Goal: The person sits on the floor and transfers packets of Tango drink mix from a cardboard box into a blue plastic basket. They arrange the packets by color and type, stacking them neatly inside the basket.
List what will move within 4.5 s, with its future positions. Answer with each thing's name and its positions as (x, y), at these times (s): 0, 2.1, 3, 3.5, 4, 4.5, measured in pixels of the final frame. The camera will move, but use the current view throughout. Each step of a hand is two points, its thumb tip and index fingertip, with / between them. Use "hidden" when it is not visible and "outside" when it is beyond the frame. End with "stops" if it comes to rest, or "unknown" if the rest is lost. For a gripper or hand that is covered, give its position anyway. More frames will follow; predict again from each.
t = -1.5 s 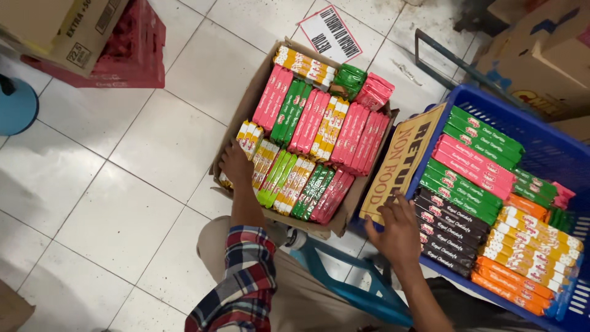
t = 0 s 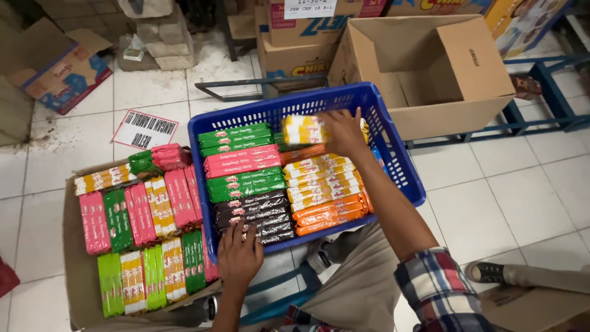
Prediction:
yellow and white Tango packet bundle: (318, 130) (323, 148) stops
pink Tango packet bundle: (170, 157) (170, 157) (169, 162) (132, 162) (215, 212) (289, 175)
right hand: (326, 148)/(316, 116) (179, 231)/(183, 217) (174, 173)/(167, 151) (161, 169)/(136, 148) (249, 245)/(252, 214) (318, 230)/(319, 220)

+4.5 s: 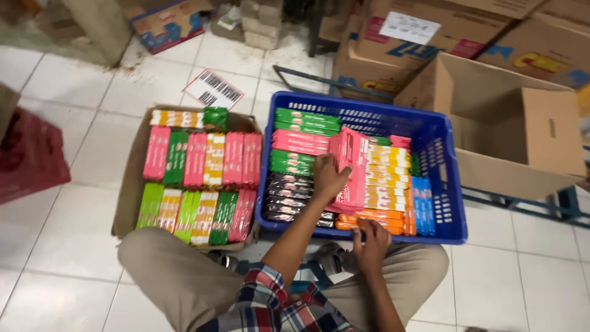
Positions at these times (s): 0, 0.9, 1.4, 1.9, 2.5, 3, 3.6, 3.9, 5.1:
green Tango packet bundle: (216, 118) (216, 118) (224, 122) (207, 107) (257, 161) (305, 166) (317, 165) stops
pink Tango packet bundle: (233, 159) (233, 159) (233, 159) (233, 159) (233, 159) (233, 159) (233, 159) (233, 159) (231, 196)
left hand: (350, 170)/(335, 159) (205, 174)/(207, 158) (218, 125)/(228, 110) (203, 118)/(203, 101) (246, 180)/(257, 128) (252, 221)/(247, 200) (237, 212)/(234, 209) (229, 195)/(228, 199) (227, 223)/(222, 226)
right hand: (355, 229)/(360, 220) (236, 191)/(243, 183) (244, 188)/(241, 182) (245, 183)/(242, 176) (254, 204)/(281, 143) (295, 162)/(316, 144) (238, 215)/(242, 193) (230, 222)/(244, 201) (229, 214)/(246, 198)

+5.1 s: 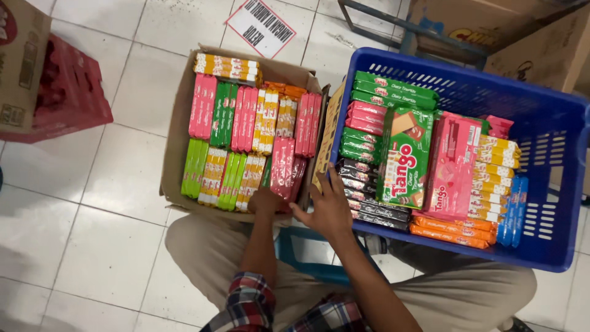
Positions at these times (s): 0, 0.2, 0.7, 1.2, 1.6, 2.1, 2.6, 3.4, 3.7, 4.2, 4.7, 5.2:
pink Tango packet bundle: (281, 166) (283, 161) (273, 183) (381, 193) (506, 184) (497, 179) (497, 197) stops
pink Tango packet bundle: (309, 124) (309, 124) (309, 124) (309, 124) (309, 124) (309, 124) (309, 124) (295, 119) (296, 136) (315, 191) (464, 188) (452, 164)
left hand: (274, 194)/(269, 195) (301, 178)/(271, 160) (286, 185)/(260, 170) (342, 212)/(336, 181) (346, 217)/(344, 202) (332, 211)/(333, 198) (292, 171)/(287, 164) (305, 146)/(283, 125) (305, 146)/(279, 135) (303, 220)/(288, 188) (350, 238)/(346, 219) (347, 238)/(346, 222)
right hand: (290, 203)/(310, 187) (289, 203)/(309, 184) (291, 205)/(308, 183) (401, 212)/(424, 172) (522, 198)/(540, 180) (479, 181)/(520, 162) (309, 207)/(315, 195) (309, 205)/(316, 193) (308, 205)/(316, 194) (336, 212)/(336, 179) (481, 204)/(482, 162) (481, 162)/(479, 142)

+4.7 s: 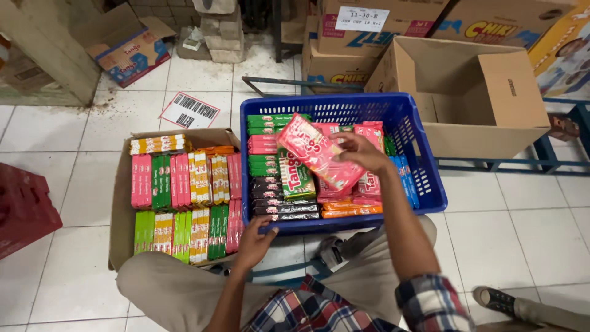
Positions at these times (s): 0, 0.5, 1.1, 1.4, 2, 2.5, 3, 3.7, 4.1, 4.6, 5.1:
pink Tango packet bundle: (320, 153) (325, 148) (334, 134) stops
yellow and white Tango packet bundle: (198, 177) (198, 177) (198, 177) (198, 177) (205, 168) (204, 182) (299, 168) (311, 157) stops
left hand: (277, 231)/(272, 219) (275, 232)/(272, 220) (212, 199)/(210, 200) (217, 188)/(203, 185) (219, 184)/(201, 174) (205, 195)/(187, 182) (267, 230)/(259, 213) (249, 226)/(248, 217) (203, 204)/(195, 198) (195, 191)/(186, 177) (204, 195)/(179, 187)
right hand: (334, 160)/(329, 136) (343, 140)/(336, 128) (227, 222)/(224, 213) (229, 225)/(233, 215) (229, 225)/(234, 216) (235, 211)/(241, 186) (309, 174)/(299, 146) (254, 200)/(250, 192) (227, 213)/(228, 201) stops

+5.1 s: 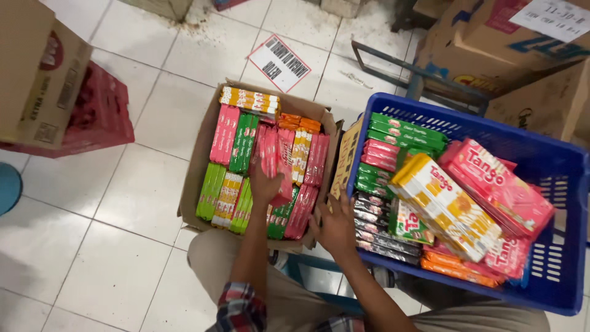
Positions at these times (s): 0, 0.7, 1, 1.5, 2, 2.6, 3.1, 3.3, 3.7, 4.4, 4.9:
pink Tango packet bundle: (274, 161) (377, 225) (381, 222) (379, 201) (373, 199) stops
green Tango packet bundle: (243, 143) (243, 143) (243, 143) (243, 143) (243, 143) (251, 134) (246, 134) (253, 140) (295, 181) (577, 284) (563, 269)
left hand: (287, 176)/(262, 156) (353, 250)/(341, 226) (345, 262)/(335, 241) (337, 264)/(330, 246) (286, 193)/(278, 186) (257, 157)/(242, 141) (260, 155)/(235, 140) (263, 155)/(238, 145) (294, 203)/(269, 173) (385, 272)/(389, 259) (396, 271)/(406, 264)
right hand: (311, 216)/(318, 203) (380, 244)/(385, 202) (387, 232)/(393, 201) (380, 224)/(392, 197) (313, 216)/(314, 205) (309, 218)/(311, 214) (307, 220)/(310, 211) (302, 222)/(309, 208) (312, 215)/(332, 177) (572, 283)/outside (562, 266)/(586, 252)

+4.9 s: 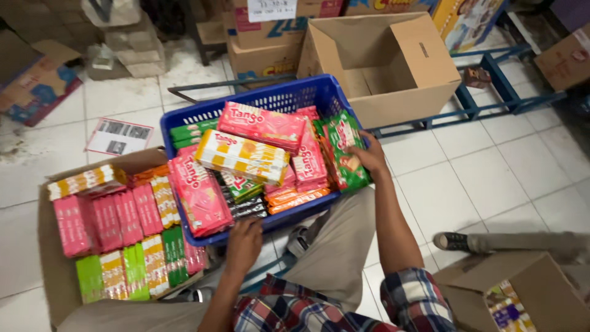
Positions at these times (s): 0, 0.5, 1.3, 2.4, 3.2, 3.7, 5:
yellow and white Tango packet bundle: (242, 157) (242, 157) (242, 157) (251, 163) (365, 131) (352, 132) (361, 156)
green Tango packet bundle: (344, 150) (330, 141) (328, 143) (333, 149) stops
left hand: (259, 229)/(263, 219) (253, 230)/(261, 220) (256, 230)/(261, 221) (261, 185)/(269, 145) (330, 187)/(317, 166) (311, 212)/(307, 193) (315, 214)/(306, 197)
right hand: (346, 149)/(357, 132) (324, 152)/(332, 137) (325, 162)/(329, 149) (329, 189)/(335, 179) (353, 149)/(394, 120) (344, 151)/(361, 123) (329, 126)/(333, 115)

